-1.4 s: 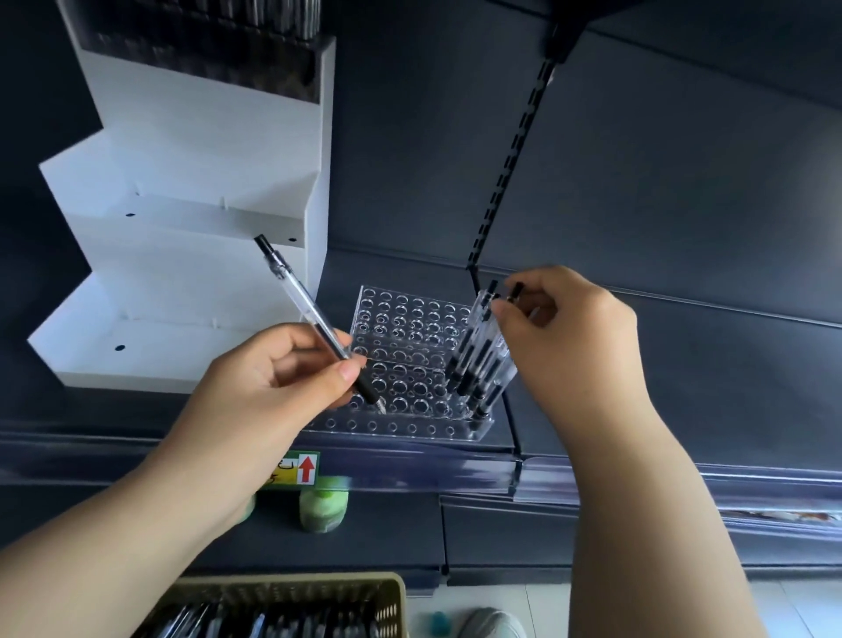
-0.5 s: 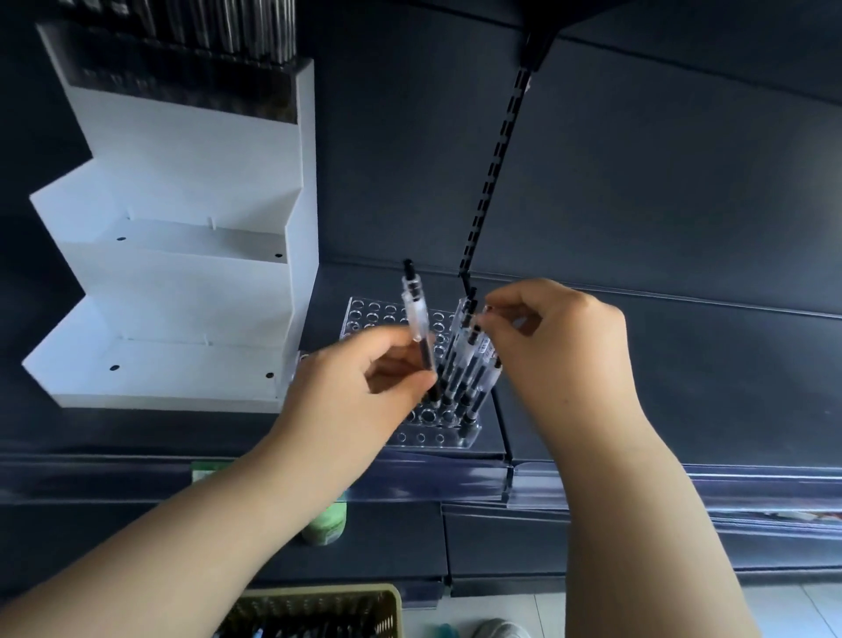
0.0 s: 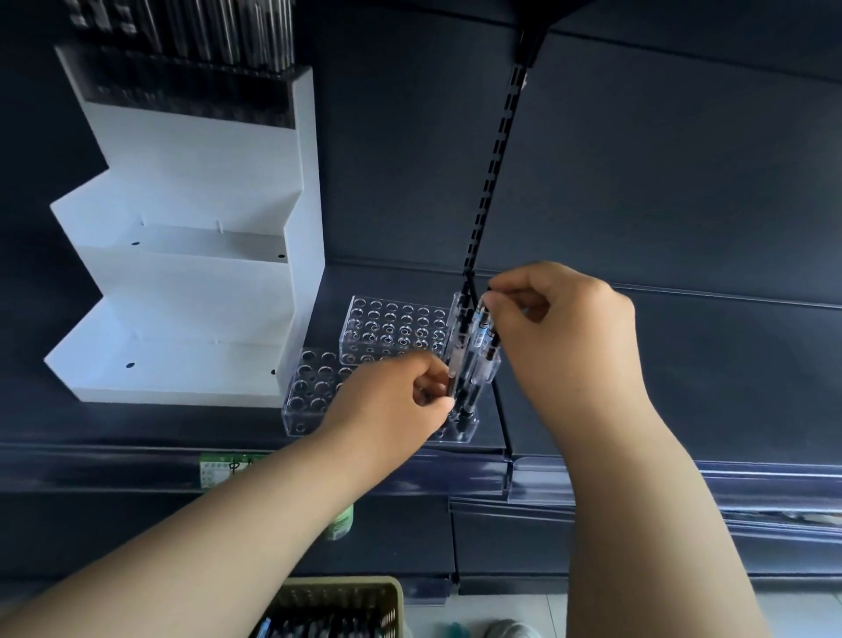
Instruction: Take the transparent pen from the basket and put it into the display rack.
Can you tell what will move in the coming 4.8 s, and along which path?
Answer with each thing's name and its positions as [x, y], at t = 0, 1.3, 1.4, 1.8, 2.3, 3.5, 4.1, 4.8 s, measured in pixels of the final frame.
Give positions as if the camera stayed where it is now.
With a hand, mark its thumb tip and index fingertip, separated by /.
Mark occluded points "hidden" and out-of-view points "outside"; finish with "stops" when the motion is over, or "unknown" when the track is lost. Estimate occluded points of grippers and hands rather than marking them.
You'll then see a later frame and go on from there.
transparent pen with blue label: hidden hidden hidden hidden hidden [155, 636] [270, 343] [277, 323]
transparent pen with black grip: hidden hidden hidden hidden hidden [301, 626] [416, 279] [440, 297]
left hand: [457, 398]/[454, 395] [297, 484]/[306, 444] [222, 554]/[229, 514] outside outside outside [296, 374]/[297, 354] [294, 339]/[296, 321]
right hand: [492, 292]/[484, 283] [400, 380]/[397, 377] [352, 436]/[354, 436] outside outside outside [425, 241]/[421, 246] [448, 254]/[443, 230]

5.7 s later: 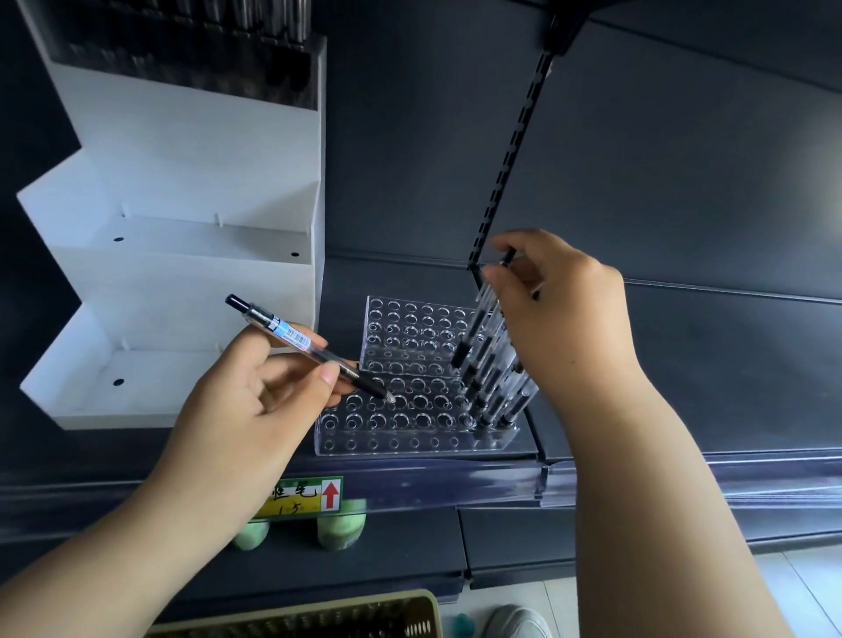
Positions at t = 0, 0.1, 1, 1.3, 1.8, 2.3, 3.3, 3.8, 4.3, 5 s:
transparent pen with blue label: [311, 349] [310, 350] [304, 343] [304, 343] [300, 342] [314, 348] [487, 321] [475, 345] hidden hidden
transparent pen with black grip: [483, 310] [480, 306] [484, 308] [478, 318] [467, 337] [467, 341] hidden hidden hidden hidden
left hand: [333, 375]/[334, 344] [333, 376]/[333, 345] [328, 368]/[328, 341] [326, 367]/[328, 340] [326, 368]/[327, 340] [339, 374]/[340, 344] [480, 341]/[487, 328] [470, 363]/[471, 356] [391, 432]/[396, 421] outside
right hand: [492, 260]/[489, 231] [490, 262]/[486, 234] [496, 261]/[494, 238] [487, 269]/[482, 254] [484, 286]/[474, 265] [485, 283]/[475, 269] [535, 269]/[530, 246] [545, 278]/[536, 256] [481, 376]/[469, 357] outside

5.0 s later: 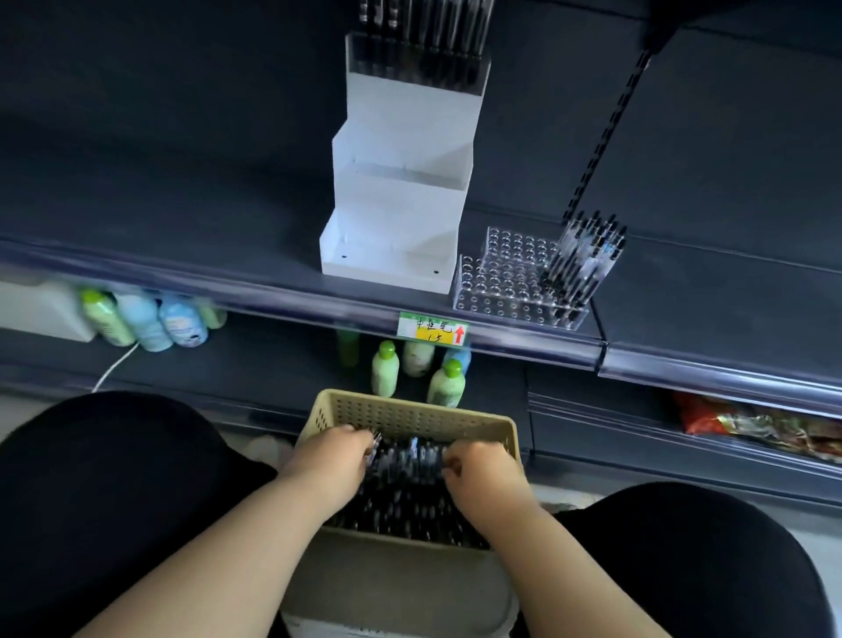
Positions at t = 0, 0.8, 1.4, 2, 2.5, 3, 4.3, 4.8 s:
transparent pen with black grip: hidden hidden hidden [425, 433] [449, 345] [457, 238] [466, 260] [471, 256]
transparent pen with black grip: hidden hidden hidden [443, 408] [493, 353] [601, 204] [580, 241] [576, 252]
left hand: [366, 445]/[373, 444] [416, 471]/[395, 466] [401, 464]/[391, 486] [425, 462]/[424, 447] [464, 380]/[460, 358] [467, 251]/[475, 241] [469, 276]/[470, 253] [475, 270]/[478, 250]
right hand: [448, 464]/[443, 469] [423, 474]/[435, 472] [408, 474]/[428, 479] [431, 423]/[431, 426] [487, 344]/[497, 357] [619, 172]/[617, 189] [585, 212]/[591, 208] [591, 218]/[584, 216]

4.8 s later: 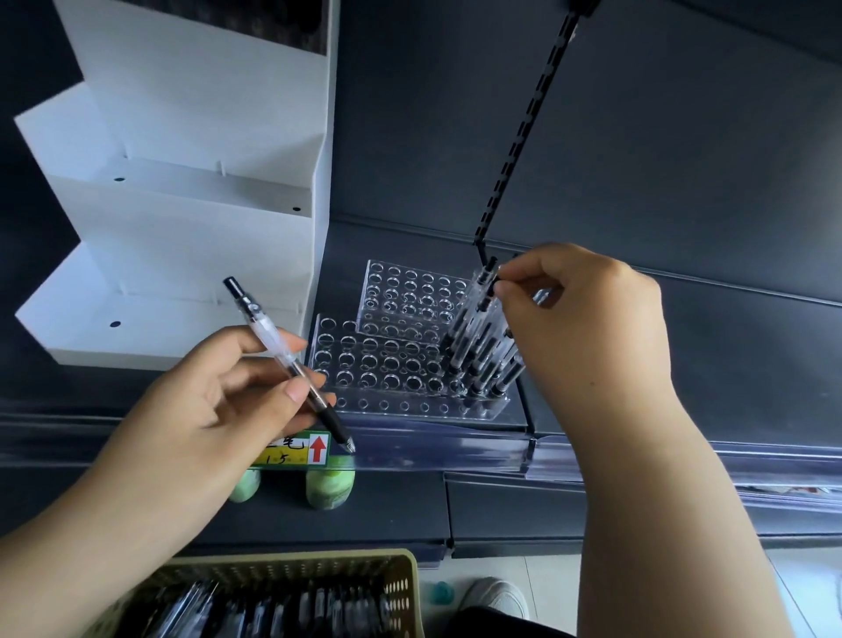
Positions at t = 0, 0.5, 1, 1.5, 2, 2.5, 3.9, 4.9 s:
transparent pen with black grip: [289, 364] [482, 318] [479, 344] hidden hidden hidden hidden hidden
transparent pen with black grip: hidden hidden hidden hidden hidden hidden outside [377, 489]
left hand: [297, 394]/[306, 349] [480, 341]/[495, 317] [475, 364]/[478, 355] [378, 423]/[386, 379] outside/[234, 631] outside outside [272, 539]/[266, 500]
right hand: [506, 276]/[494, 272] [544, 269]/[536, 266] [551, 286]/[540, 282] [545, 330]/[534, 325] [301, 637]/[303, 613] outside outside [330, 527]/[353, 520]

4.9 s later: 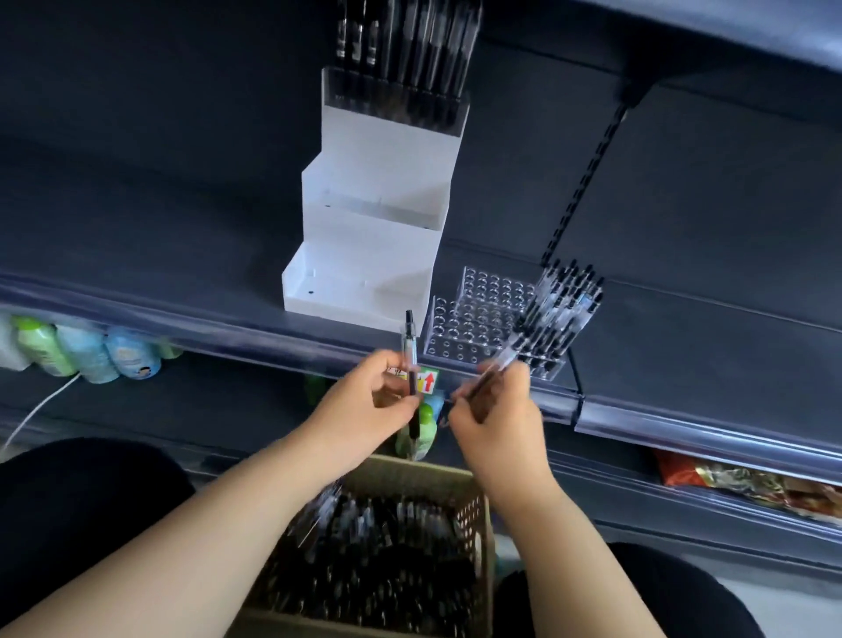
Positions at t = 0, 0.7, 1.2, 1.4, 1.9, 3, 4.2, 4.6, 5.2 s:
transparent pen with blue label: [412, 376] [457, 256] [458, 262] [458, 261] [459, 262] [524, 268] hidden hidden hidden
transparent pen with black grip: [487, 374] [573, 220] [554, 246] [560, 233] [535, 257] hidden hidden hidden hidden
left hand: [423, 399]/[425, 373] [467, 259]/[456, 250] [463, 272]/[464, 256] [465, 270]/[465, 255] [466, 271]/[466, 254] [528, 287]/[531, 270] [351, 500]/[361, 474] [337, 532]/[348, 523] [346, 543]/[322, 538]
right hand: [456, 397]/[474, 384] [552, 228]/[566, 229] [566, 230]/[574, 182] [563, 228]/[588, 175] [542, 233]/[547, 215] [561, 244]/[551, 239] [438, 425]/[428, 419] [402, 562]/[399, 556] [393, 563]/[415, 542]

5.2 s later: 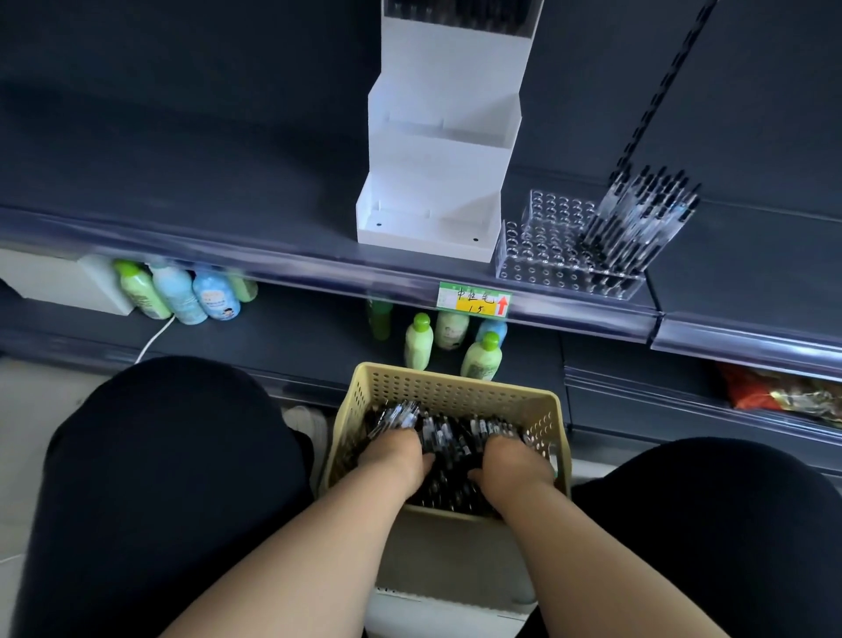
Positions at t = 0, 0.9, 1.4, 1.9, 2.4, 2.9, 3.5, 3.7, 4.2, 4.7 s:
black pen: hidden hidden [450, 399] [462, 330] [522, 192] [546, 156] [545, 179] [534, 215] [495, 359] [471, 401]
transparent pen with blue label: hidden [463, 443] [482, 411] [550, 358] [611, 209] [647, 156] [641, 169] [636, 182] [627, 194] [610, 209]
left hand: [429, 452]/[406, 448] [438, 440]/[435, 443] [459, 436]/[456, 428] [485, 379]/[484, 348] [540, 215]/[545, 185] [555, 154]/[569, 144] [550, 179]/[560, 160] [544, 213]/[553, 202] [490, 375]/[508, 357] [465, 398]/[478, 393]
right hand: [474, 467]/[492, 452] [471, 457]/[474, 464] [482, 451]/[467, 430] [518, 393]/[531, 364] [587, 215]/[621, 181] [661, 131]/[662, 133] [663, 132]/[661, 131] [653, 147]/[657, 136] [647, 157]/[649, 149] [628, 176]/[629, 155]

